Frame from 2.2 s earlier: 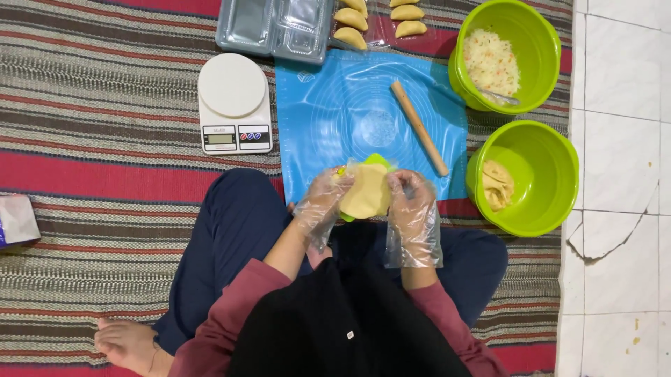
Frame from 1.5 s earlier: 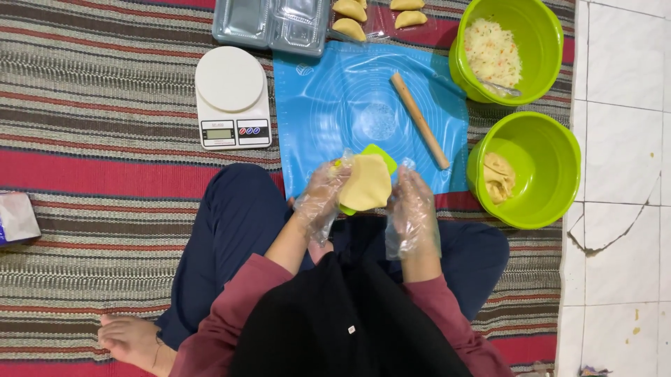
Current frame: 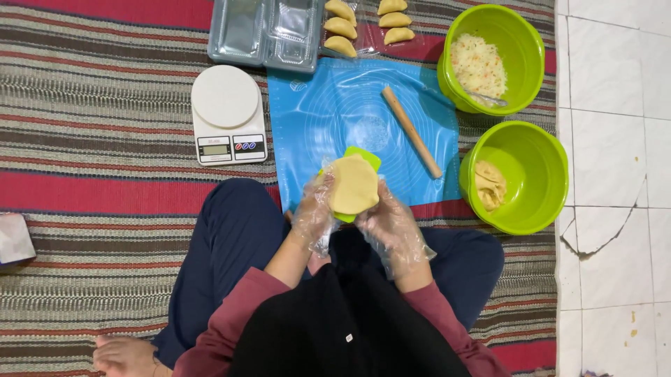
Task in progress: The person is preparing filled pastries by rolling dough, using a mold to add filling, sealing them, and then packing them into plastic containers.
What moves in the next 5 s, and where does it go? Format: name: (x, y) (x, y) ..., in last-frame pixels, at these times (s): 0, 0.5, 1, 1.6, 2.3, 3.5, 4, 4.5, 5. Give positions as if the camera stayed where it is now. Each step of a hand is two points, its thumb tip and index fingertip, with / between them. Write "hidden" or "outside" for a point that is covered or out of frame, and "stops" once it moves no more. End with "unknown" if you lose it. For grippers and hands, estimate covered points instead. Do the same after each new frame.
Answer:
lime green pastry mold: (353, 184) (360, 191) (365, 196) (360, 178) (361, 174) (331, 148) (325, 148) (326, 138) (371, 124)
round dough wrapper: (353, 185) (359, 193) (367, 198) (361, 178) (364, 173) (331, 147) (325, 148) (327, 138) (373, 123)
metal spoon: (486, 98) (486, 98) (486, 98) (486, 98) (486, 98) (470, 78) (468, 62) (480, 78) (481, 84)
left hand: (328, 172)/(331, 173) (326, 179)/(340, 177) (355, 194)/(352, 178) (341, 187)/(343, 173) (334, 166)/(341, 159) (316, 147)/(317, 143) (307, 146)/(315, 143) (309, 138)/(316, 132) (355, 119)/(361, 116)
right hand: (383, 182)/(370, 184) (390, 177)/(375, 177) (388, 175)/(398, 180) (391, 175)/(393, 170) (360, 186)/(379, 168) (477, 95)/(484, 96) (482, 91)/(475, 88) (491, 99)/(488, 103) (489, 98)/(475, 97)

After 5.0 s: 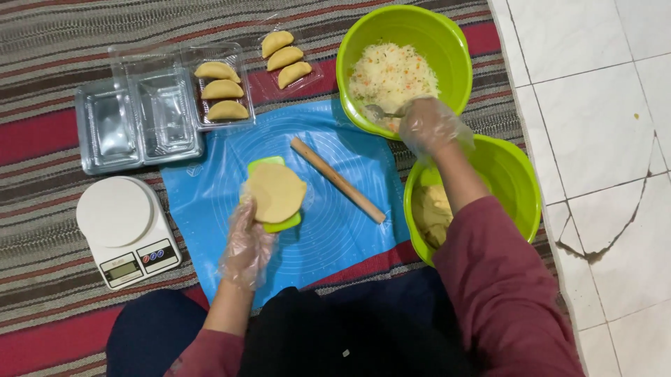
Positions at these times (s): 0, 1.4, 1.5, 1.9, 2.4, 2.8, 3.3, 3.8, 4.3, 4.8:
lime green pastry mold: (274, 195) (351, 138) (350, 140) (354, 140) (349, 143) (345, 142) (334, 147) (320, 159) (338, 144) (354, 130)
round dough wrapper: (276, 193) (353, 136) (352, 137) (357, 139) (352, 139) (347, 139) (336, 145) (322, 157) (340, 141) (356, 126)
metal spoon: (387, 114) (377, 131) (374, 133) (371, 132) (371, 145) (384, 131) (387, 112) (394, 125) (403, 113) (408, 104)
left hand: (249, 199)/(261, 188) (327, 139)/(331, 124) (328, 140)/(333, 124) (330, 141)/(336, 124) (324, 142)/(335, 129) (317, 144)/(331, 131) (301, 148)/(319, 134) (296, 163)/(307, 149) (313, 143)/(325, 130) (334, 128)/(339, 113)
right hand: (411, 116)/(397, 115) (423, 134)/(422, 128) (423, 131)/(430, 121) (422, 138)/(398, 129) (423, 158)/(404, 146) (423, 143)/(416, 142) (410, 122)/(404, 119) (422, 122)/(409, 128) (428, 121)/(424, 121) (434, 120)/(430, 120)

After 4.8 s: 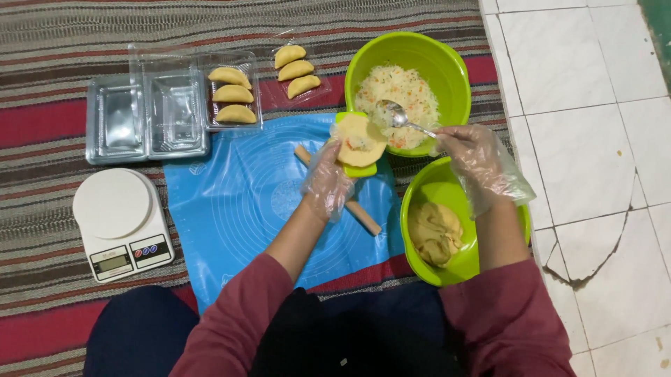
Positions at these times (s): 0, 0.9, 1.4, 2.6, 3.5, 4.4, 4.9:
lime green pastry mold: (356, 145) (363, 142) (324, 156) (342, 142) (355, 147) (302, 185) (258, 206)
round dough wrapper: (359, 141) (365, 140) (326, 153) (344, 140) (357, 146) (303, 184) (257, 204)
metal spoon: (409, 123) (397, 135) (404, 121) (398, 120) (386, 138) (389, 130) hidden
left hand: (337, 142)/(343, 128) (343, 139)/(350, 125) (301, 152)/(314, 139) (324, 142)/(329, 128) (334, 144)/(346, 133) (276, 187)/(292, 173) (223, 216)/(239, 193)
right hand: (434, 140)/(430, 139) (421, 151)/(416, 148) (423, 132)/(422, 138) (433, 135)/(427, 138) (419, 157)/(420, 161) (405, 138)/(405, 141) (395, 130)/(400, 133)

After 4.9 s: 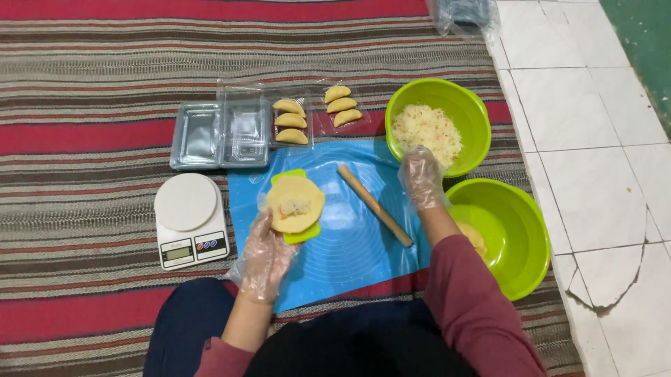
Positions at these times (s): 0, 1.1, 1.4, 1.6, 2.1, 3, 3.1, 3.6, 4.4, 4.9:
lime green pastry mold: (295, 206) (321, 254) (320, 276) (323, 275) (309, 272) (300, 280) (298, 283) (281, 305) (283, 302) (319, 279)
round dough wrapper: (295, 204) (324, 252) (321, 276) (324, 275) (309, 272) (298, 280) (294, 283) (280, 304) (280, 299) (310, 270)
left hand: (266, 211)/(279, 195) (288, 251)/(303, 239) (270, 259)/(305, 249) (269, 264)/(303, 253) (256, 265)/(302, 243) (240, 272)/(282, 252) (231, 278)/(274, 258) (249, 303)/(265, 264) (231, 291)/(270, 268) (324, 299)/(314, 269)
right hand: (408, 158)/(413, 161) (359, 291)/(367, 253) (355, 287)/(358, 259) (358, 283)/(363, 258) (339, 282)/(347, 259) (285, 349)/(318, 280) (286, 350)/(317, 281) (279, 356)/(304, 301) (273, 350)/(296, 314) (335, 301)/(350, 274)

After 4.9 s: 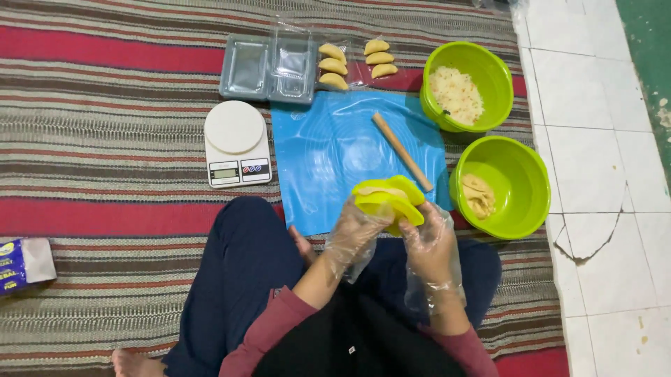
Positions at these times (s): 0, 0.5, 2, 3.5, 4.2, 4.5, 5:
lime green pastry mold: (390, 201) (390, 206) (407, 227) (400, 231) stops
left hand: (400, 211)/(387, 191) (410, 220)/(392, 198) (416, 243)/(404, 214) (409, 245)/(401, 223) stops
right hand: (401, 221)/(412, 203) (395, 232)/(407, 206) (403, 233)/(405, 229) (408, 236)/(412, 228) (411, 233)/(410, 229) (410, 229)/(411, 228) (406, 235)/(408, 231)

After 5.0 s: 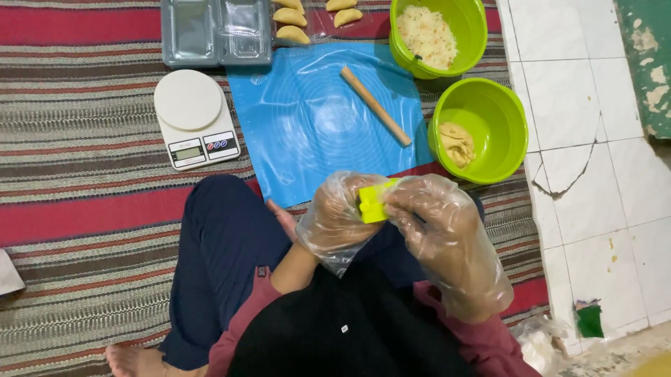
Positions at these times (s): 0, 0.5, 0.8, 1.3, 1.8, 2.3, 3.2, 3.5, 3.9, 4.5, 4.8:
lime green pastry mold: (376, 200) (370, 193) (375, 196) (376, 198) (372, 199) (374, 203) (366, 205) (362, 203) (365, 205) (357, 203) (355, 207)
left hand: (385, 211)/(374, 191) (385, 211)/(375, 191) (387, 208)/(377, 189) (391, 206)/(377, 184) (385, 202)/(373, 182) (383, 208)/(370, 183) (376, 216)/(365, 189) (375, 216)/(363, 189) (376, 214)/(362, 186) stops
right hand: (380, 205)/(383, 200) (382, 205)/(384, 195) (387, 196)/(386, 196) (392, 200)/(398, 192) (385, 187)/(398, 184) (381, 203)/(404, 192) (381, 197)/(399, 188) (382, 197)/(396, 185) (380, 201)/(393, 187) (375, 194)/(388, 180) (374, 205)/(385, 183)

